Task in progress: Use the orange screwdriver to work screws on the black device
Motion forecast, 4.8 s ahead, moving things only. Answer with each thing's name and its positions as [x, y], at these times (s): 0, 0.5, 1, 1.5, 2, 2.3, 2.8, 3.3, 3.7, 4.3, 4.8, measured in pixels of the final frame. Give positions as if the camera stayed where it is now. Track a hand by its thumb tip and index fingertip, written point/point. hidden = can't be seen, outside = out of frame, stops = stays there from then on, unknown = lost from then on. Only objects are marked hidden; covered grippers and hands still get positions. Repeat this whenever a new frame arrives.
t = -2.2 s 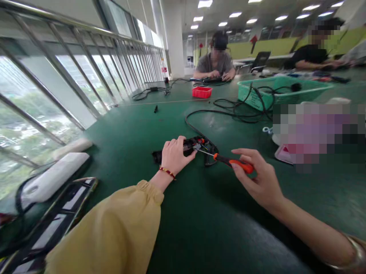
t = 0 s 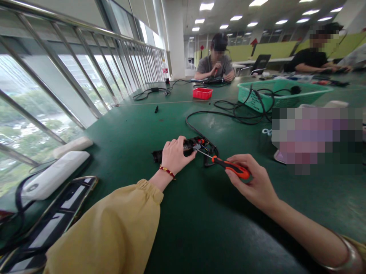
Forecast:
right hand: [228, 172]/[229, 165] [230, 170]/[229, 160] [233, 171]/[235, 154] [231, 173]/[230, 164] [228, 173]/[228, 164] [228, 174]/[230, 162] [227, 175]/[227, 164] [228, 176]/[227, 164] [227, 175]/[227, 162] [226, 174]/[222, 163] [228, 173]/[226, 160]

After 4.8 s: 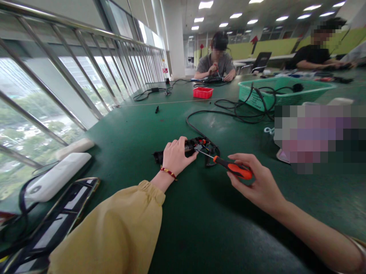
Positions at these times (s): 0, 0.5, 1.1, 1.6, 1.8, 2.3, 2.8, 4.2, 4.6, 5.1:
orange and black screwdriver: [228, 164] [228, 164] [221, 178] [219, 184] [220, 185] [220, 182] [220, 179] [232, 168] [229, 178] [228, 180]
black corded device with open casing: [184, 149] [184, 149] [172, 150] [102, 155] [102, 158] [111, 149] [185, 144] [181, 142] [178, 145] [177, 144]
left hand: [196, 152]/[188, 143] [197, 153]/[189, 144] [181, 153]/[177, 143] [114, 152]/[105, 145] [111, 155]/[106, 148] [121, 149]/[116, 134] [188, 148]/[192, 134] [165, 162]/[170, 160] [182, 148]/[183, 148] [186, 143]/[189, 144]
right hand: [231, 174]/[228, 160] [231, 173]/[229, 159] [225, 190]/[219, 187] [225, 195]/[215, 191] [224, 195]/[215, 191] [223, 194]/[213, 188] [224, 191]/[213, 186] [232, 175]/[229, 179] [233, 187]/[232, 193] [232, 191]/[231, 194]

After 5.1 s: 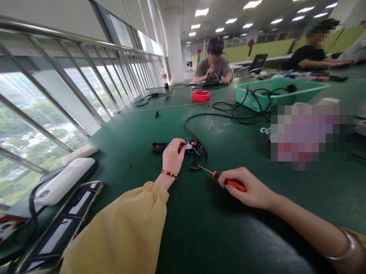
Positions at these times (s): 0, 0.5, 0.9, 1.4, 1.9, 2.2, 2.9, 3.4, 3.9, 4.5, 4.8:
orange and black screwdriver: [224, 179] [224, 179] [224, 181] [223, 181] [223, 181] [222, 183] [221, 182] [220, 181] [231, 163] [230, 159] [230, 160]
black corded device with open casing: [176, 147] [176, 147] [176, 148] [176, 148] [176, 148] [176, 148] [175, 148] [174, 147] [173, 147] [181, 153] [181, 154]
left hand: [185, 146]/[187, 146] [187, 148]/[189, 146] [137, 165]/[139, 160] [133, 169]/[138, 172] [152, 166]/[155, 169] [166, 161]/[168, 162] [190, 147]/[191, 148] [190, 148]/[191, 147] [183, 153]/[180, 140] [192, 159]/[182, 151] [192, 159]/[182, 151]
right hand: [228, 189]/[227, 192] [228, 189]/[226, 192] [227, 190]/[224, 193] [227, 190]/[223, 193] [227, 190]/[223, 193] [226, 193]/[223, 197] [226, 192]/[221, 195] [223, 191]/[214, 185] [230, 168]/[230, 162] [232, 166]/[232, 157] [232, 167]/[233, 158]

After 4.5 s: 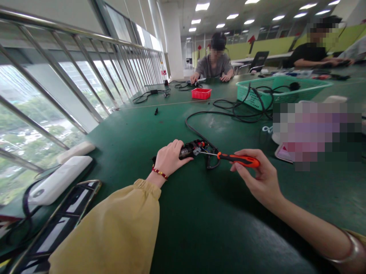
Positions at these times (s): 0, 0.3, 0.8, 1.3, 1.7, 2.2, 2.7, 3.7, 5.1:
orange and black screwdriver: [233, 158] [233, 160] [232, 161] [229, 165] [229, 168] [228, 169] [228, 168] [230, 168] [231, 169]
right hand: [235, 166]/[236, 156] [235, 167]/[236, 158] [240, 163]/[230, 156] [234, 172]/[243, 168] [232, 174]/[234, 161] [231, 176]/[233, 168] [233, 175]/[235, 164] [232, 173]/[229, 160] [229, 173]/[227, 160]

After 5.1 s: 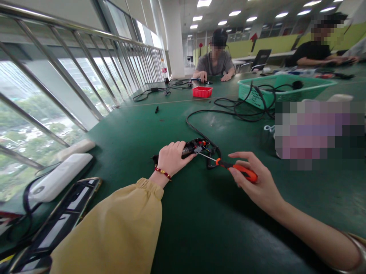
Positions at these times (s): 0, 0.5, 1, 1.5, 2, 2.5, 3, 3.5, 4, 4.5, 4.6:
orange and black screwdriver: [232, 167] [236, 169] [233, 168] [234, 166] [236, 163] [235, 164] [235, 164] [235, 162] [234, 164] [219, 197] [218, 197]
black corded device with open casing: [182, 151] [182, 151] [182, 151] [182, 151] [182, 151] [182, 151] [182, 151] [182, 150] [182, 151] [169, 157] [152, 155]
left hand: [195, 154]/[185, 148] [195, 154]/[184, 148] [195, 154]/[184, 148] [195, 154]/[184, 148] [195, 154]/[185, 148] [195, 154]/[184, 148] [195, 154]/[184, 147] [195, 154]/[184, 148] [193, 153]/[184, 149] [177, 158]/[174, 150] [161, 155]/[158, 148]
right hand: [230, 172]/[229, 159] [233, 174]/[229, 169] [231, 173]/[227, 167] [230, 169]/[231, 156] [234, 163]/[233, 156] [232, 165]/[236, 152] [232, 163]/[231, 158] [231, 166]/[238, 149] [230, 167]/[228, 161] [222, 211]/[213, 206] [223, 212]/[213, 207]

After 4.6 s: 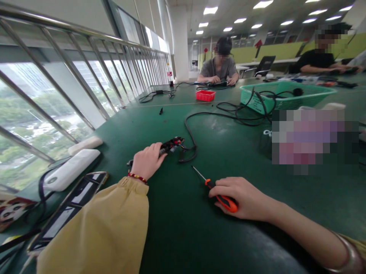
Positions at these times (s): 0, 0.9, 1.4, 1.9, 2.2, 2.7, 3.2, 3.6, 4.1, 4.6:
orange and black screwdriver: [216, 193] [215, 190] [225, 169] [223, 171] [222, 173] [237, 165] [232, 177] [229, 185] stops
black corded device with open casing: [157, 152] [123, 146] [188, 141] [185, 142] [185, 142] [185, 142] [185, 142] [185, 146] stops
left hand: [165, 153]/[162, 147] [132, 145]/[130, 138] [193, 146]/[194, 137] [129, 153]/[127, 149] [130, 157]/[134, 158] [153, 157]/[157, 157] [177, 160]/[179, 160] [179, 160]/[181, 160] [191, 148]/[196, 145] [184, 151]/[190, 146]
right hand: [220, 206]/[211, 201] [218, 202]/[210, 195] [221, 180]/[217, 172] [221, 183]/[216, 174] [222, 185]/[216, 177] [230, 168]/[231, 170] [226, 179]/[227, 185] [223, 193]/[225, 196] [223, 196]/[225, 197] [223, 197]/[224, 197]

